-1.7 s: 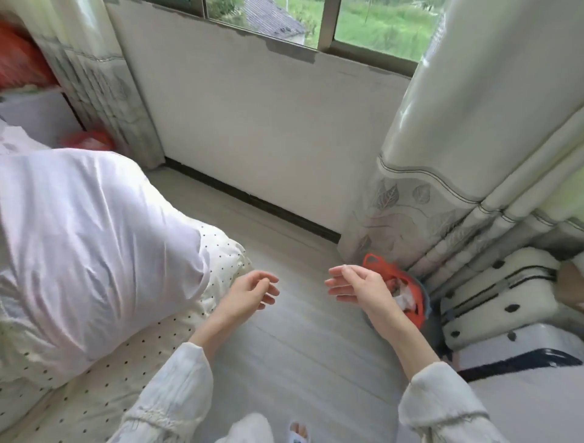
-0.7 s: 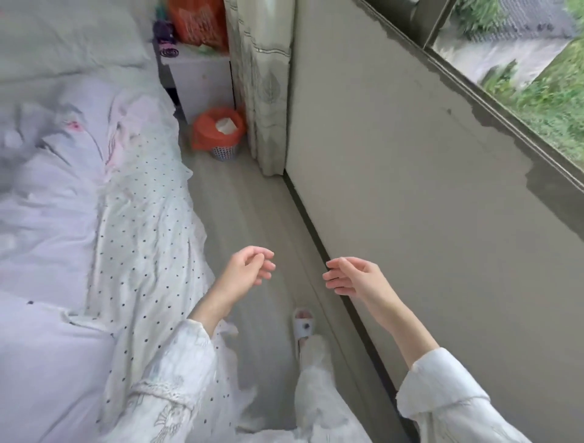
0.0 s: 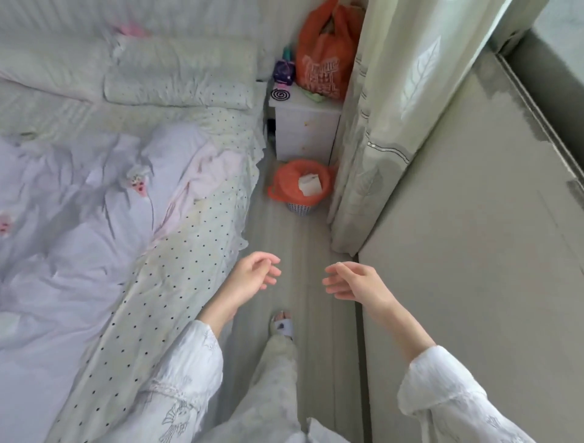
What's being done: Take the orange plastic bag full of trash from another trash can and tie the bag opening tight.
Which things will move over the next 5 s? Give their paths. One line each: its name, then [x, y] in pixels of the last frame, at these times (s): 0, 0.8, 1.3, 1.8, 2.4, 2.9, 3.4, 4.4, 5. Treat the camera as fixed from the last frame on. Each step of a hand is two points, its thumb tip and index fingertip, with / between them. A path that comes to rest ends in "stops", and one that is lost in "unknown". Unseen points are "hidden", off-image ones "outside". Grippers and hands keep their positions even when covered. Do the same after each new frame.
orange plastic trash bag: [301, 183] [301, 183] [301, 183] [302, 181] [300, 182] [304, 186] [305, 179] [303, 166] [307, 152]
left hand: [266, 259]/[282, 261] [283, 153]/[289, 146] [285, 166]/[282, 163] [286, 180]/[283, 176] [283, 173]/[284, 169] [290, 164]/[288, 174] [290, 165]/[288, 165] [289, 167]/[291, 164] [297, 146]/[297, 149]
right hand: [337, 265]/[324, 271] [320, 146]/[316, 154] [322, 159]/[322, 161] [333, 172]/[337, 171] [314, 177]/[310, 174] [317, 182]/[311, 176] [316, 179]/[311, 176] [317, 157]/[314, 157] [313, 139]/[314, 136]

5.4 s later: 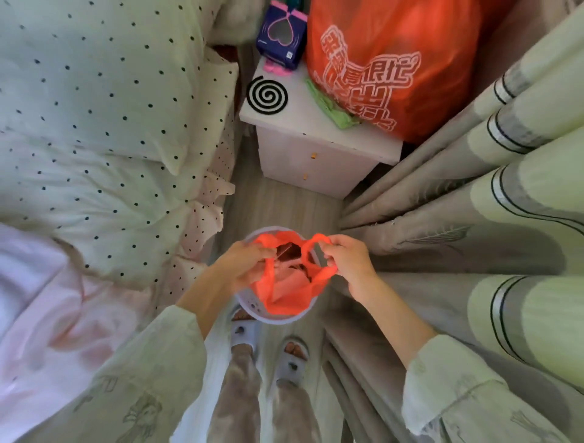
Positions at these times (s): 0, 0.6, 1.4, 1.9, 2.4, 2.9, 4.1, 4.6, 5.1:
orange plastic trash bag: [288, 272] [288, 270] [291, 266] [300, 266] [303, 267] [297, 272] [292, 273] [295, 273] [301, 256]
left hand: [276, 256]/[281, 252] [265, 239]/[266, 245] [283, 252]/[286, 240] [296, 282]/[273, 234] [324, 262]/[318, 224] [316, 243]/[320, 236] [261, 249]/[264, 232] [264, 251]/[264, 232] [267, 234]/[270, 221]
right hand: [321, 248]/[321, 250] [338, 230]/[330, 232] [311, 241]/[307, 238] [304, 263]/[332, 239] [327, 233]/[325, 225] [304, 246]/[313, 228] [319, 236]/[319, 247] [321, 233]/[319, 245] [332, 215]/[331, 224]

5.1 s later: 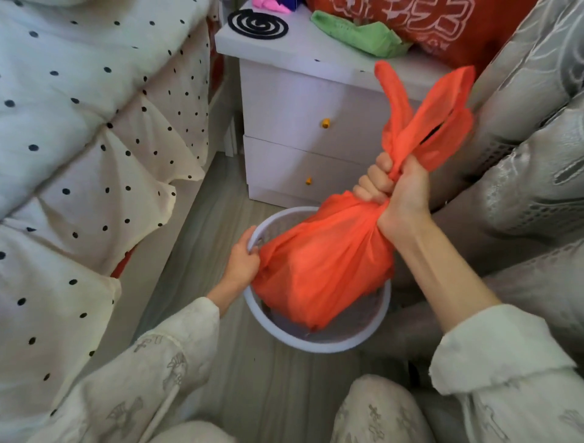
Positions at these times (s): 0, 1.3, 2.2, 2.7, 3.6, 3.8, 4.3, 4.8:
orange plastic trash bag: [328, 256] outside outside outside outside outside outside outside
left hand: [255, 249]/[260, 228] [252, 398]/[251, 342] outside outside outside outside outside outside
right hand: [389, 153]/[390, 170] [241, 235]/[195, 261] outside outside outside outside outside outside

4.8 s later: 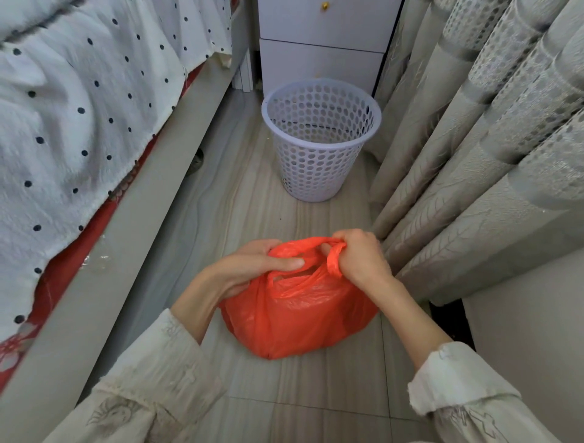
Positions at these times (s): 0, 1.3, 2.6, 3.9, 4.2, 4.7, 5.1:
orange plastic trash bag: [297, 306] [290, 297] [293, 303] [291, 327] [294, 327] [281, 331] [281, 336]
left hand: [307, 268]/[305, 262] [220, 208]/[214, 210] [234, 248]/[237, 253] [239, 257]/[245, 278] [244, 258]/[249, 277] [257, 232]/[262, 243] [258, 251]/[253, 237]
right hand: [321, 243]/[326, 249] [389, 199]/[360, 224] [393, 255]/[367, 263] [354, 281]/[350, 283] [336, 260]/[326, 276] [273, 291]/[266, 286] [265, 295]/[272, 312]

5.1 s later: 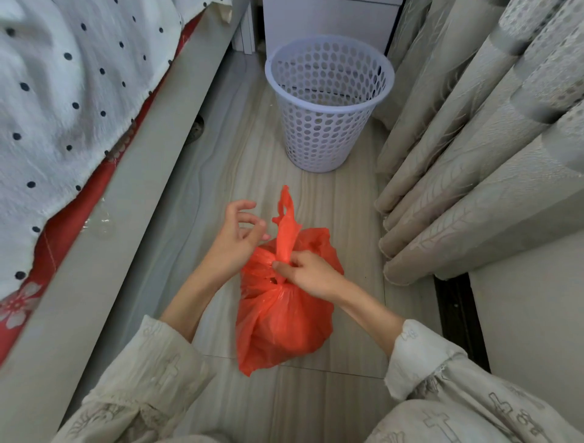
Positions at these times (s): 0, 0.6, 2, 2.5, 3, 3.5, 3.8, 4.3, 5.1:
orange plastic trash bag: [287, 301] [292, 304] [293, 304] [286, 301] [295, 299] [298, 305] [297, 305] [305, 306] [298, 291]
left hand: [263, 218]/[257, 203] [277, 252]/[278, 266] [284, 274]/[286, 270] [302, 279]/[302, 270] [301, 266]/[296, 266] [298, 268]/[295, 268] [294, 267]/[292, 271] [290, 263]/[302, 268] [290, 268]/[286, 270]
right hand: [270, 262]/[277, 279] [298, 235]/[303, 269] [300, 245]/[308, 265] [304, 276]/[305, 275] [300, 262]/[301, 254] [302, 259]/[300, 250] [306, 261]/[299, 246] [313, 262]/[319, 253] [312, 253]/[314, 256]

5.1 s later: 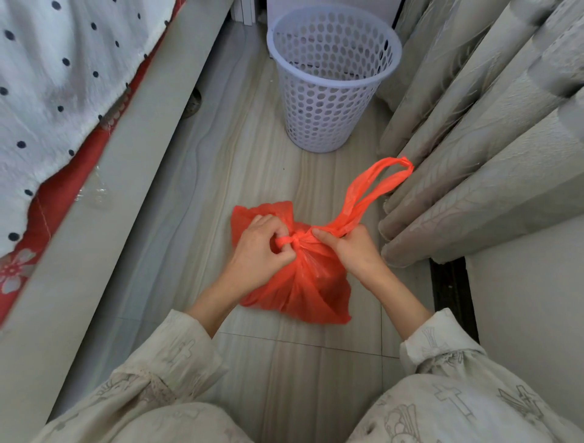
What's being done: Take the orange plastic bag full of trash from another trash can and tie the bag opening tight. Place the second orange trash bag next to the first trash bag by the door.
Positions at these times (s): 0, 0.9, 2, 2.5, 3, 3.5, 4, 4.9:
orange plastic trash bag: [297, 267] [325, 256] hidden hidden hidden hidden hidden hidden
left hand: [290, 243]/[285, 246] [294, 247]/[297, 249] unknown
right hand: [311, 230]/[314, 233] [343, 208]/[348, 206] unknown

